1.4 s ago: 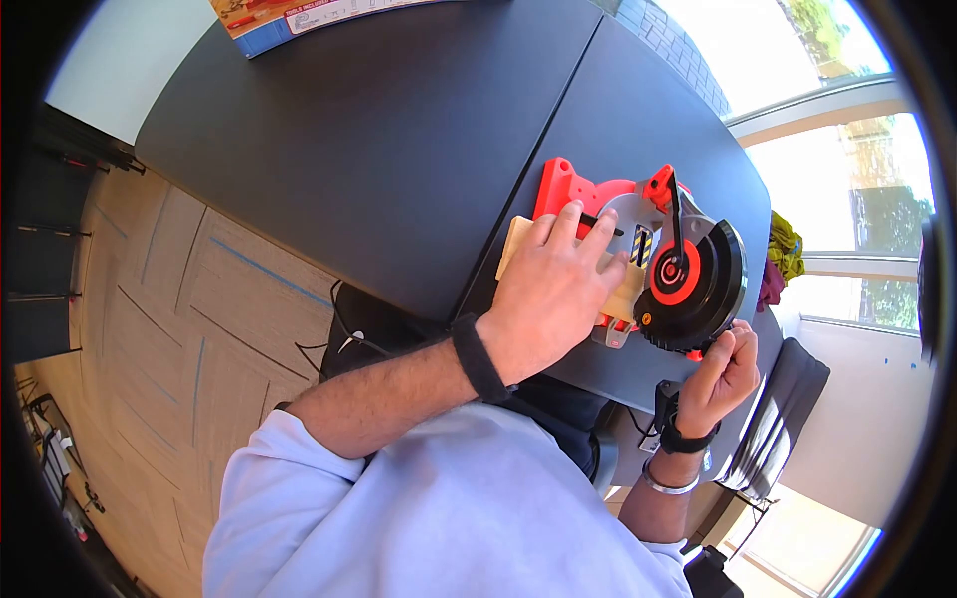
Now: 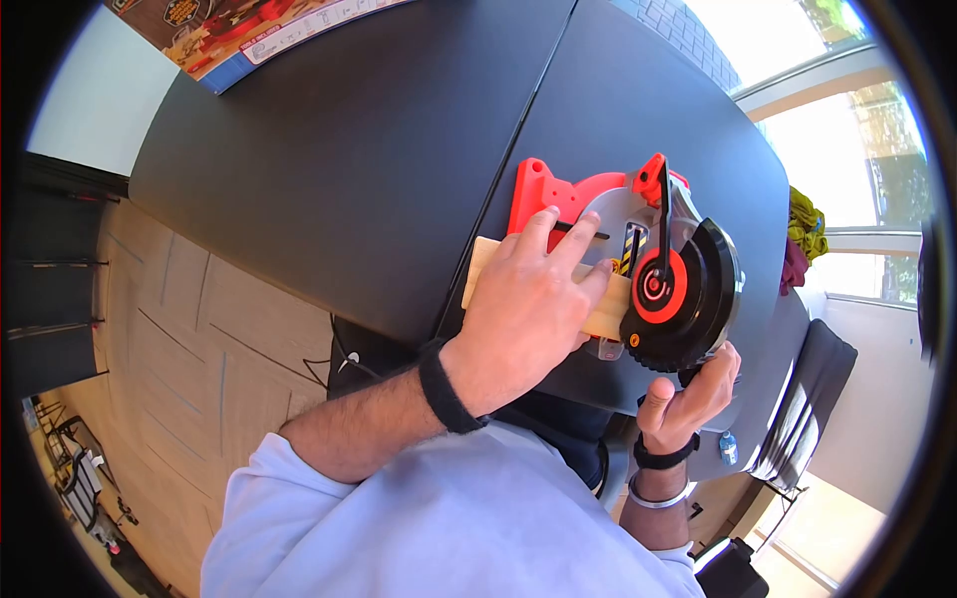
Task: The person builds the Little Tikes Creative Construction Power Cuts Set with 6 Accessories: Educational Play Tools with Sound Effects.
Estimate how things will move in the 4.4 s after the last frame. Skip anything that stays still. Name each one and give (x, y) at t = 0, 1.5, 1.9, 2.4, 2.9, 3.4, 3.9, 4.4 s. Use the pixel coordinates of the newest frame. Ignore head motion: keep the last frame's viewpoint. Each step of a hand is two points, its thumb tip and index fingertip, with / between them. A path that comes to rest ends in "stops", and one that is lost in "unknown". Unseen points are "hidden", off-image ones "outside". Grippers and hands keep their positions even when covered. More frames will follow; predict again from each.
wood-look foam plank: (568, 295) (572, 295) (573, 296) (591, 306) (585, 310) (577, 308) (579, 308) (585, 310)
left hand: (570, 318)/(601, 259) (567, 314)/(597, 267) (569, 314)/(598, 268) (570, 304)/(603, 270) stops
right hand: (657, 377)/(695, 339) (670, 385)/(698, 348) (650, 379)/(692, 344) (710, 380)/(726, 354) (678, 377)/(709, 354) (645, 377)/(691, 343) (636, 369)/(696, 334) (661, 378)/(712, 362)

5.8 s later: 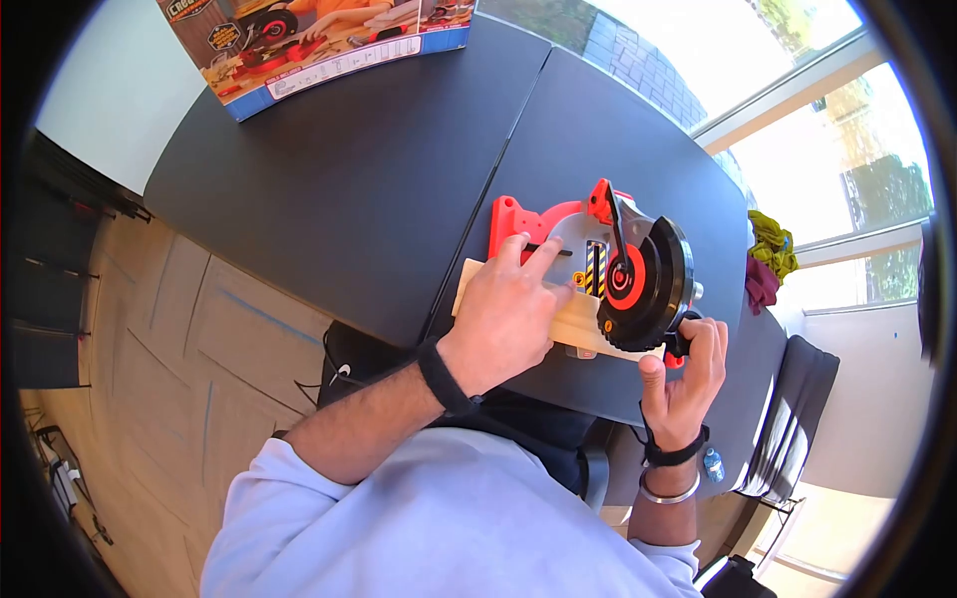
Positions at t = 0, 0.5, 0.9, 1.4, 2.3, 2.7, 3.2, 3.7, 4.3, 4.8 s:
right hand: (631, 354)/(678, 332) (598, 360)/(654, 343) (584, 366)/(649, 341) (636, 344)/(689, 322) (596, 368)/(652, 336) (629, 353)/(679, 334) (580, 369)/(646, 333) (639, 345)/(691, 324) (580, 368)/(644, 346) (605, 371)/(663, 342)

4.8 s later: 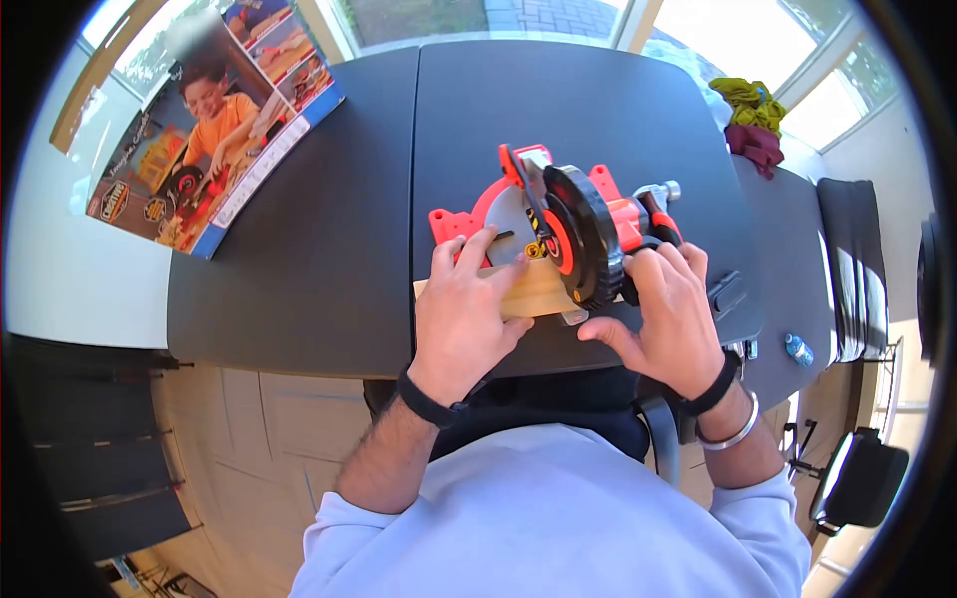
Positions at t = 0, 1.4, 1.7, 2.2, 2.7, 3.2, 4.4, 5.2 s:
red and black toy miter saw: (559, 235) (563, 233) (574, 214) (578, 224) stops
wood-look foam plank: (523, 290) (527, 290) (537, 291) (549, 334) (558, 363) (561, 370) (476, 248) (471, 250)
toy claw hammer with red handle: (662, 221) (662, 221) (662, 221) (662, 221) (662, 221) (662, 221) (667, 224) (648, 274)
left hand: (516, 317)/(520, 259) (517, 319)/(523, 256) (509, 324)/(514, 261) (499, 346)/(516, 309) (508, 368)/(538, 331) (513, 376)/(540, 346) (437, 284)/(445, 262) (478, 279)/(463, 226)
right hand: (578, 329)/(630, 272) (577, 321)/(632, 270) (612, 272)/(678, 184) (621, 337)/(652, 291) (643, 326)/(647, 313) (642, 327)/(643, 314) (658, 251)/(676, 229) (652, 309)/(652, 277)

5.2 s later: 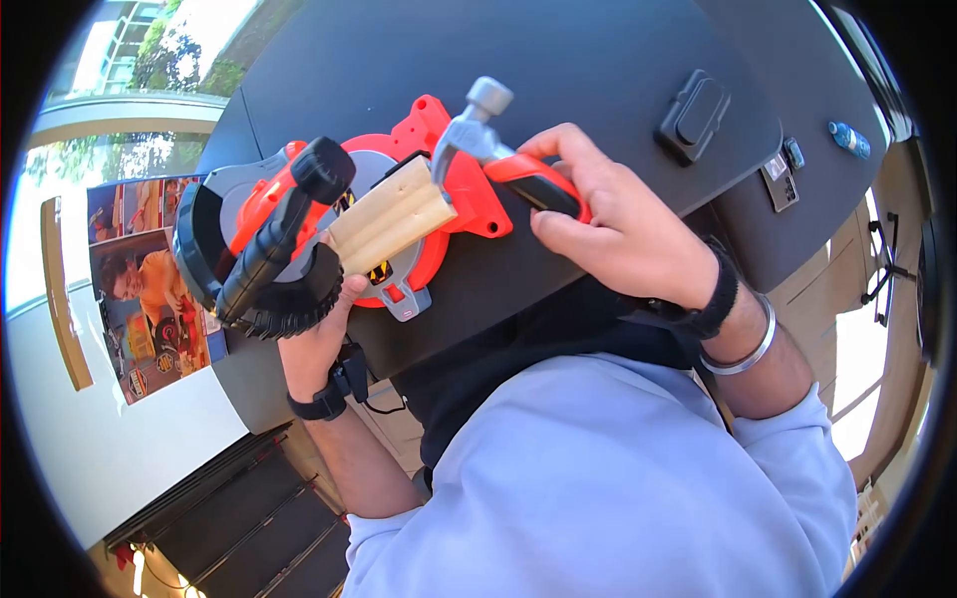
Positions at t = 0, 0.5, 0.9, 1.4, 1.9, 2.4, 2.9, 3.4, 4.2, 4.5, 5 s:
wood-look foam plank: (341, 251) (342, 248) (344, 247) (349, 240) (358, 241) (368, 241) (366, 245) (363, 250) stops
toy claw hammer with red handle: (511, 167) (511, 162) (509, 147) (511, 134) (496, 133) (493, 131) (502, 148) (506, 161) (510, 171) (538, 124) (511, 154)
gray toy nail: (446, 194) (446, 194) (443, 181) (440, 165) (437, 151) (443, 156) (450, 151) (456, 147) (483, 120) (503, 118) (503, 118)
left hand: (362, 274)/(324, 233) (365, 275)/(321, 236) (371, 273)/(324, 231) (376, 267)/(336, 242) (376, 268)/(338, 245) (377, 277)/(332, 235) (381, 279)/(334, 233) (383, 276)/(338, 243) (377, 271)/(329, 234) (376, 275)/(340, 240) (379, 268)/(328, 239)
right hand: (548, 212)/(536, 161) (542, 202)/(520, 155) (555, 174)/(525, 126) (544, 165)/(530, 112) (525, 116)/(500, 91) (511, 141)/(480, 99) (520, 148)/(504, 121) (527, 163)/(522, 137) (526, 191)/(549, 170) (530, 136)/(567, 133) (511, 134)/(526, 150)

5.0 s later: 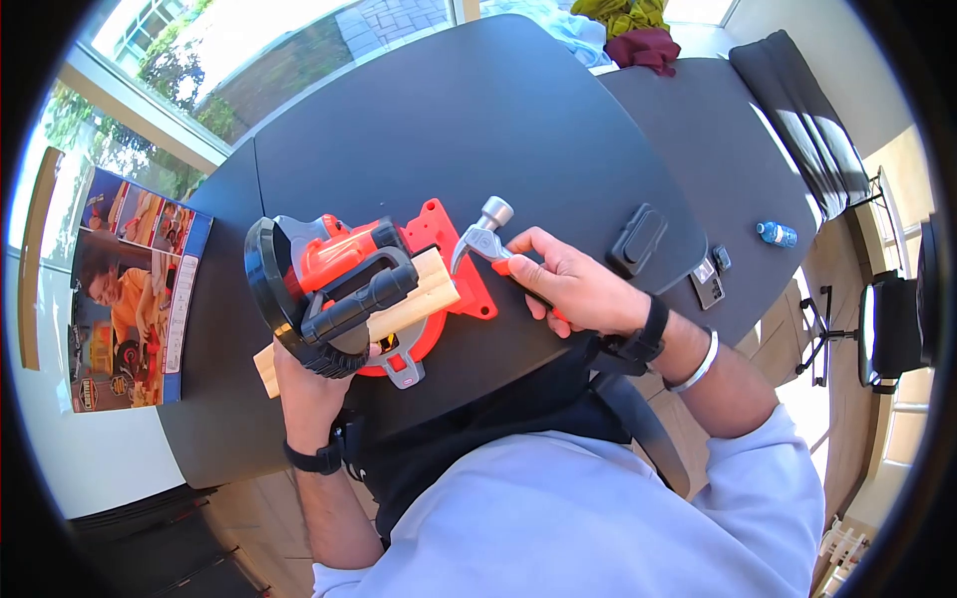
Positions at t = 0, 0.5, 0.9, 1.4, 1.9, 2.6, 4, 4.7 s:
wood-look foam plank: (359, 324) (358, 315) (349, 317) (354, 314) (358, 315) (360, 316) (351, 326) (339, 333)
toy claw hammer with red handle: (505, 265) (500, 258) (497, 251) (495, 240) (492, 236) (478, 216) (554, 226) (543, 225)
gray toy nail: hidden (454, 286) (457, 291) (460, 282) (457, 281) (465, 272) (481, 261) (481, 261)
left hand: (376, 343)/(333, 309) (375, 351)/(337, 307) (369, 349)/(329, 302) (376, 346)/(337, 302) (379, 341)/(343, 313) (380, 340)/(347, 320) (371, 350)/(341, 310) (306, 439)/(279, 423)
right hand: (508, 249)/(512, 262) (501, 261)/(505, 257) (509, 270)/(500, 242) (504, 249)/(501, 236) (489, 231)/(495, 233) (493, 225)/(494, 220) (574, 248)/(560, 210) (544, 258)/(558, 225)

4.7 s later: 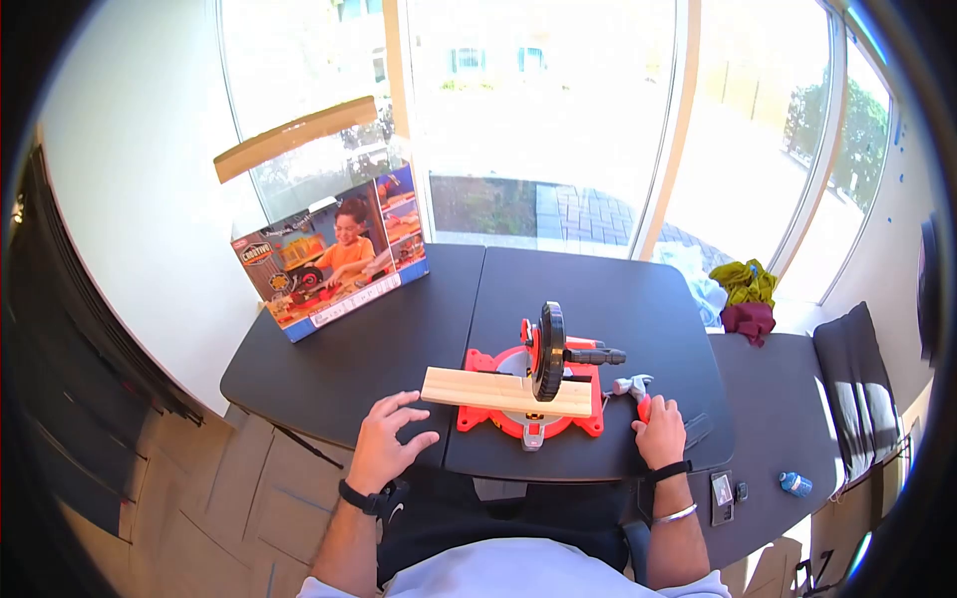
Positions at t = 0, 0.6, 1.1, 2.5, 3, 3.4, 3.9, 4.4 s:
left hand: (435, 436)/(425, 413) (480, 526)/(475, 510) (489, 546)/(480, 534) stops
right hand: (634, 424)/(652, 406) (549, 523)/(577, 517) (518, 540)/(540, 537) (522, 541)/(536, 538) (520, 540)/(529, 539) (520, 537)/(527, 538) (509, 533)/(526, 534) (674, 423)/(683, 426)

